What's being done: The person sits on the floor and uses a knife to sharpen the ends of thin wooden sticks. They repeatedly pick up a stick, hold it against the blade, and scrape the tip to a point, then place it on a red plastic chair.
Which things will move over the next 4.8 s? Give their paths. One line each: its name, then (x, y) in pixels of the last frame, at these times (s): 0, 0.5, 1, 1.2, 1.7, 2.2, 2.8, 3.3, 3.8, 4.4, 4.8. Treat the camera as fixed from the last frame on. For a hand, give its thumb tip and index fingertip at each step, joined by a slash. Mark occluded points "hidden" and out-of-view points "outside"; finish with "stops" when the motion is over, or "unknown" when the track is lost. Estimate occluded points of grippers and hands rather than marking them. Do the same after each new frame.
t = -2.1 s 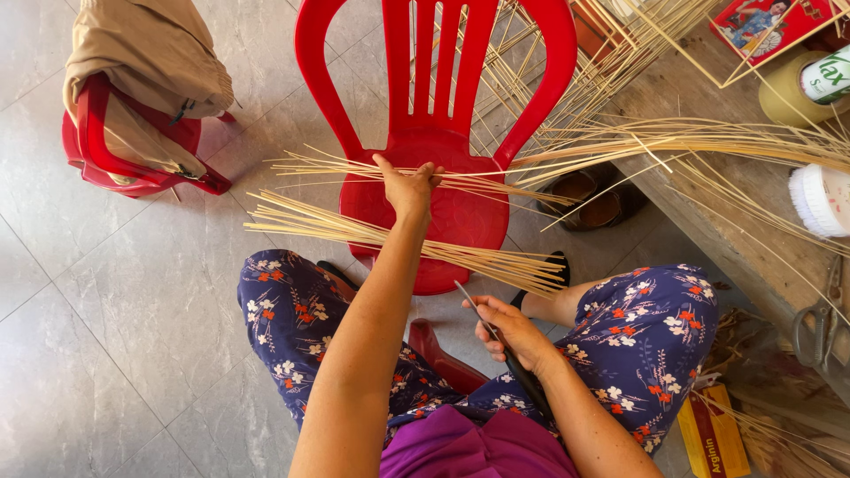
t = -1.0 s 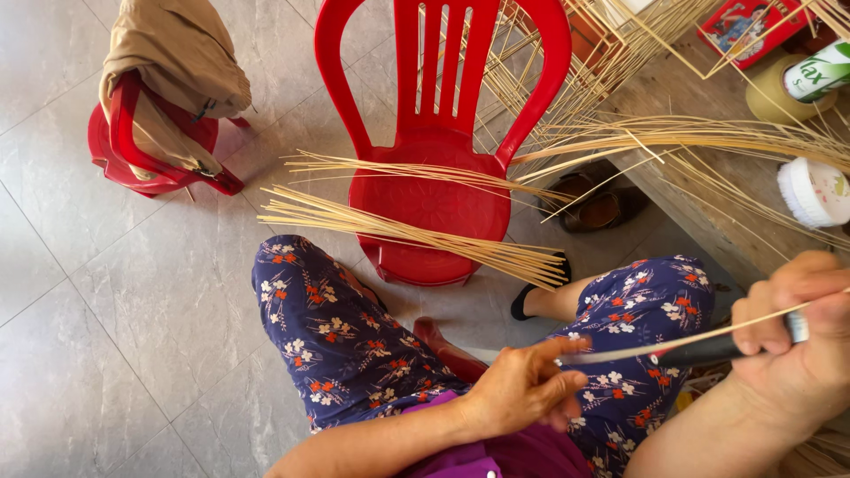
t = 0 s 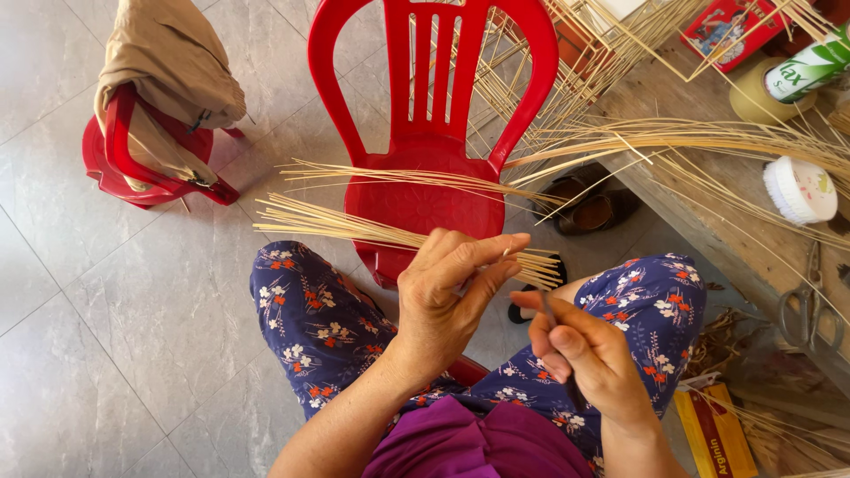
black-handled knife: (563, 356) (562, 351) (557, 351) (557, 351) (557, 349) (552, 343) (563, 333) (541, 312) (605, 255) (570, 302) (511, 351)
thin bamboo stick: (506, 258) (538, 273) (534, 272) (534, 272) (534, 274) (535, 277) (500, 273) (300, 190) (602, 212) (295, 321) (301, 229)
left hand: (517, 267)/(522, 236) (539, 296)/(542, 260) (535, 295)/(537, 262) (533, 294)/(538, 262) (515, 289)/(536, 258) (515, 286)/(537, 255) (516, 261)/(520, 229) (184, 128)/(145, 83) (507, 331)/(549, 319) (113, 321)/(87, 260) (250, 207)/(235, 173)
right hand: (563, 324)/(524, 290) (577, 330)/(549, 270) (572, 326)/(544, 271) (572, 327)/(543, 272) (570, 322)/(545, 272) (563, 313)/(543, 264) (576, 327)/(532, 277) (503, 305)/(501, 308) (598, 218)/(584, 216) (570, 264)/(551, 274) (517, 347)/(468, 347)

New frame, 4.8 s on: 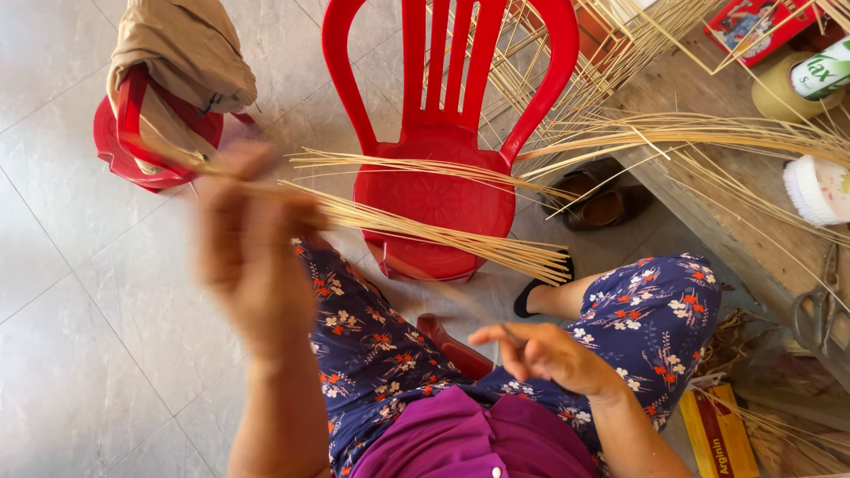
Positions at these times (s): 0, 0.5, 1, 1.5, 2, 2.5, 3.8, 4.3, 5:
black-handled knife: (521, 348) (579, 331) (564, 339) (561, 337) (564, 337) (564, 334) (567, 332) (565, 328) (542, 322)
thin bamboo stick: (319, 219) (524, 280) (528, 278) (531, 277) (534, 274) (533, 274) (533, 265) (508, 253) (490, 216)
left hand: (270, 195)/(255, 161) (536, 262)/(548, 221) (522, 277)/(559, 234) (523, 275)/(558, 234) (524, 274)/(557, 235) (523, 274)/(549, 240) (530, 274)/(535, 257) (537, 240)/(542, 220) (501, 228)/(504, 183)
right hand: (528, 344)/(476, 343) (607, 312)/(579, 246) (583, 307)/(557, 255) (577, 304)/(558, 256) (580, 304)/(555, 254) (574, 300)/(550, 254) (575, 285)/(544, 247) (554, 265)/(532, 235) (512, 257)/(494, 241)

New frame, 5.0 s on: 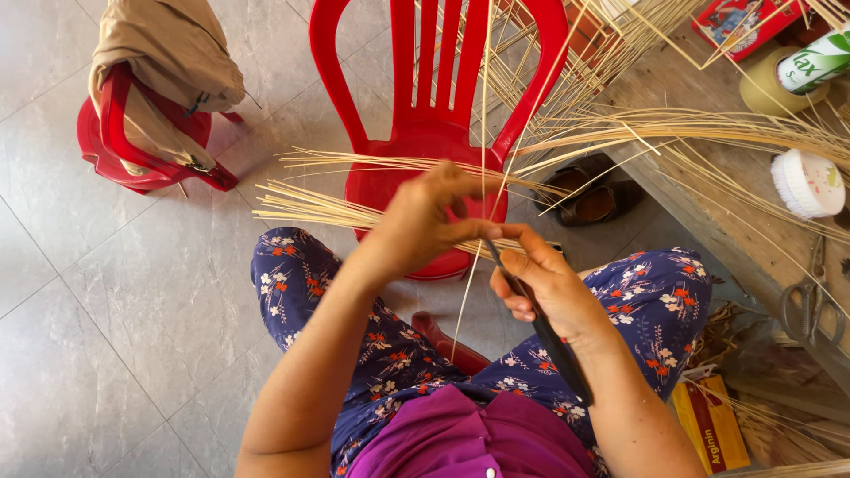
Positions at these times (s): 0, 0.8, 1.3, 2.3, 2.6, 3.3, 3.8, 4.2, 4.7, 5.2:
black-handled knife: (537, 319) (530, 322) (504, 343) (492, 344) (493, 342) (499, 340) (501, 339) (503, 331) (474, 298) (479, 292)
thin bamboo stick: (485, 212) (479, 190) (465, 154) (434, 175) (433, 174) hidden hidden hidden hidden hidden
thin bamboo stick: hidden hidden hidden hidden hidden (392, 219) (400, 208) (427, 200) (479, 169) (377, 60)
left hand: (496, 224)/(498, 179) (496, 203)/(495, 187) (474, 149)/(478, 158) (472, 165)/(477, 178) (472, 178)/(473, 179) (411, 221)/(412, 222) (414, 212)/(426, 209) (425, 202)/(429, 198) (431, 178)/(434, 172) (385, 69)/(383, 53)
right hand: (506, 253)/(488, 237) (498, 265)/(481, 247) (469, 295)/(458, 283) (459, 301)/(449, 294) (461, 298)/(451, 292) (472, 289)/(461, 286) (474, 287)/(462, 285) (476, 280)/(461, 280) (454, 248)/(448, 235) (466, 242)/(454, 232)

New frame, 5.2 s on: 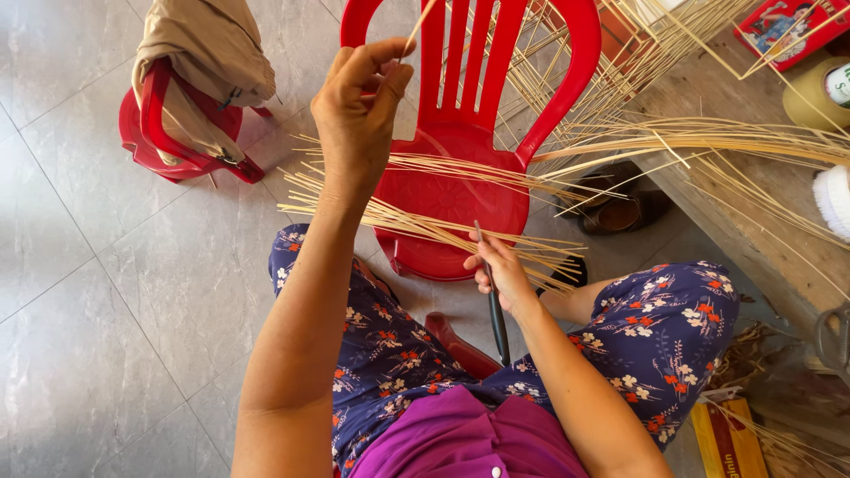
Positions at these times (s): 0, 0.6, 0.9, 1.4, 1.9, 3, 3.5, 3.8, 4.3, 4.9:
black-handled knife: (493, 295) (519, 306) (597, 302) (578, 332) (559, 352) (566, 356) stops
thin bamboo stick: (401, 60) (486, 169) (366, 170) (539, 119) (533, 231) (540, 270) (537, 271) (537, 272) (536, 271) (527, 264)
left hand: (408, 69)/(408, 53) (485, 189)/(488, 168) (370, 159)/(362, 134) (512, 272)/(505, 265) (482, 254)/(489, 229) (532, 278)/(538, 255) (529, 282)/(535, 255) (527, 281)/(535, 256) (525, 280)/(534, 258) (521, 287)/(532, 266)
right hand: (482, 244)/(470, 232) (514, 257)/(504, 219) (617, 235)/(616, 207) (575, 281)/(557, 228) (522, 299)/(504, 289) (573, 310)/(547, 258) (567, 311)/(547, 263) (565, 310)/(548, 262) (564, 305)/(546, 259) (559, 293)/(541, 255)

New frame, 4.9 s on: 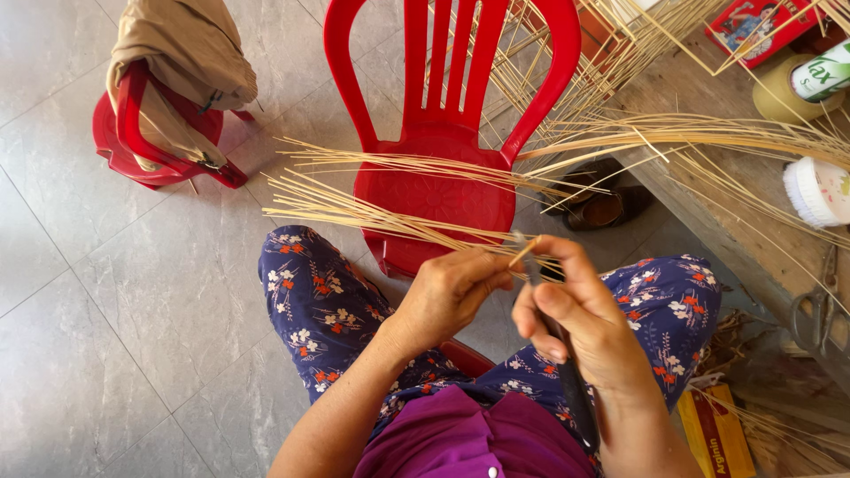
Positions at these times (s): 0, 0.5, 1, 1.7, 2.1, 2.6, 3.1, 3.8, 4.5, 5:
black-handled knife: (558, 343) (544, 335) (542, 341) (531, 329) (511, 339) (508, 347) (499, 346) (502, 339) (511, 339) (498, 328)
thin bamboo stick: (515, 258) (513, 248) (515, 235) (496, 212) (459, 167) (347, 111) (412, 152) hidden hidden hidden
thin bamboo stick: hidden hidden hidden hidden hidden hidden hidden (436, 174) (427, 179) (471, 191)
left hand: (510, 280)/(520, 259) (501, 277)/(510, 260) (524, 241)/(527, 226) (499, 242)/(502, 228) (470, 185)/(481, 183) (353, 102)/(366, 93) (415, 145)/(418, 142) (420, 157)/(416, 155) (459, 214)/(466, 198) (471, 188)/(470, 128)
right hand: (547, 283)/(528, 248) (523, 280)/(504, 254) (511, 279)/(498, 246) (493, 266)/(486, 243) (474, 293)/(465, 281) (472, 304)/(466, 297) (464, 302)/(458, 297) (468, 291)/(457, 294) (474, 286)/(474, 291) (473, 303)/(465, 299)

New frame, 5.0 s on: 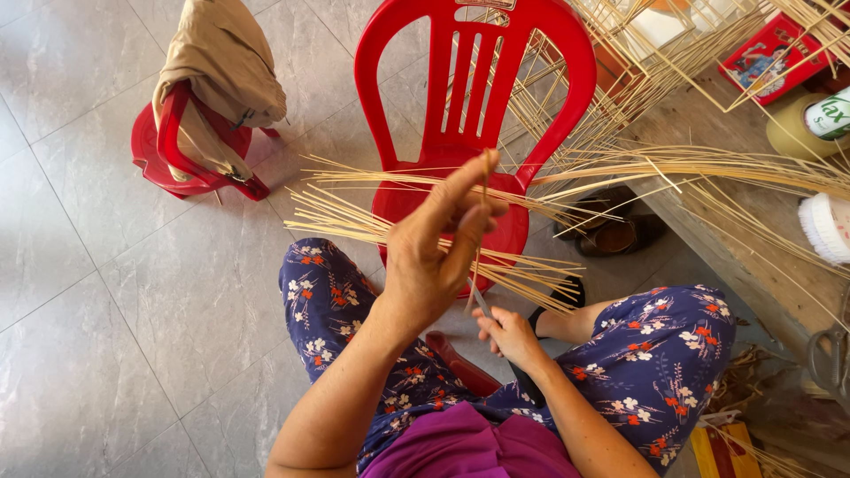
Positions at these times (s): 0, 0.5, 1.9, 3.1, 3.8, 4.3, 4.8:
black-handled knife: (506, 345) (573, 342) (569, 344) (558, 349) (520, 344) (538, 336) (515, 346)
thin bamboo stick: (482, 212) (554, 256) (555, 265) (511, 245) (495, 185) (506, 216) (449, 129)
left hand: (482, 209)/(483, 154) (529, 283)/(547, 239) (529, 288)/(552, 250) (539, 271)/(540, 241) (494, 147)/(490, 119) (510, 229)/(511, 224) (445, 98)/(459, 98)
right hand: (481, 319)/(474, 315) (587, 323)/(572, 254) (579, 323)/(564, 261) (558, 307)/(539, 256) (492, 295)/(479, 268) (511, 277)/(498, 252) (488, 308)/(479, 290)

